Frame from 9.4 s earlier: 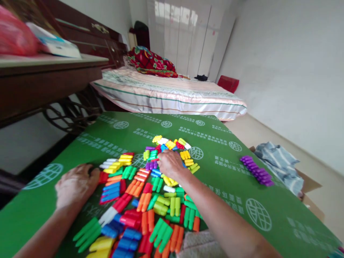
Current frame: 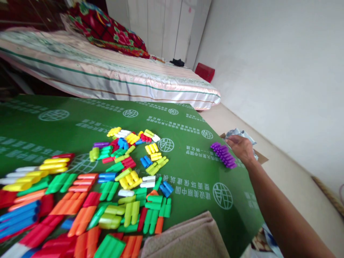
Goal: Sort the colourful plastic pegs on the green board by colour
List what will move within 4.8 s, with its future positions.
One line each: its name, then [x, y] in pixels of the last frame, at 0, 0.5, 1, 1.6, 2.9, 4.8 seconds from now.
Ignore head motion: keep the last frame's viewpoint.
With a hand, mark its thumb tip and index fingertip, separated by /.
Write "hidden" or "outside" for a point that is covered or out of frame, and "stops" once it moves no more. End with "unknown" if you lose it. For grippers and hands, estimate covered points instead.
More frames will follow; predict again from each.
purple plastic peg: [101, 145] [101, 145] [96, 154] [143, 144] [225, 158] hidden
right hand: [226, 140]/[225, 140] [149, 150]/[147, 149] [98, 156]/[88, 158] [138, 150]/[139, 151] [224, 156]/[225, 147] [182, 202]/[176, 195]

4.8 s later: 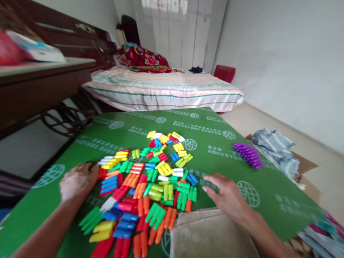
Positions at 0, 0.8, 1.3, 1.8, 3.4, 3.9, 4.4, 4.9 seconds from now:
left hand: [95, 166]/[92, 169] [115, 169]/[112, 169] [135, 179]/[134, 174] [144, 190]/[144, 193] unknown
right hand: [206, 187]/[201, 181] [191, 204]/[187, 200] [192, 203]/[187, 200] [192, 201]/[186, 200] stops

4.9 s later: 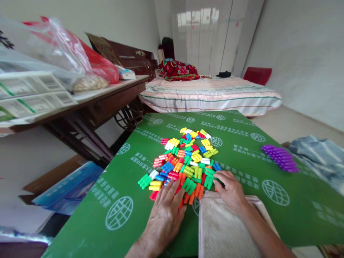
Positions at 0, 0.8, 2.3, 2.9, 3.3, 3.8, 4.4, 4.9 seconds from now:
lime green plastic peg: [198, 173] [198, 173] [198, 173] [198, 173] [198, 173] [185, 167] [226, 166] [229, 169]
left hand: [182, 204]/[186, 191] [181, 182]/[181, 173] [187, 176]/[189, 167] [184, 169]/[184, 161] [178, 165]/[177, 159] [186, 171]/[184, 162] [190, 176]/[191, 166] [181, 174]/[188, 168]
right hand: [217, 180]/[212, 178] [217, 180]/[212, 179] [216, 179]/[211, 177] [206, 179]/[202, 177] [198, 175]/[193, 174] [192, 173]/[183, 160] [226, 170]/[227, 164] [229, 173]/[231, 167]

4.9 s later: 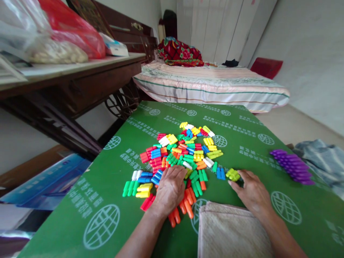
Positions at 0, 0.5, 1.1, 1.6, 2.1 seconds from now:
lime green plastic peg: [218, 153] [218, 153] [211, 154] [211, 153] [226, 154]
right hand: [233, 179]/[235, 172] [232, 177]/[233, 169] [215, 157]/[211, 158] [213, 156]/[211, 156] [230, 154]/[228, 153]

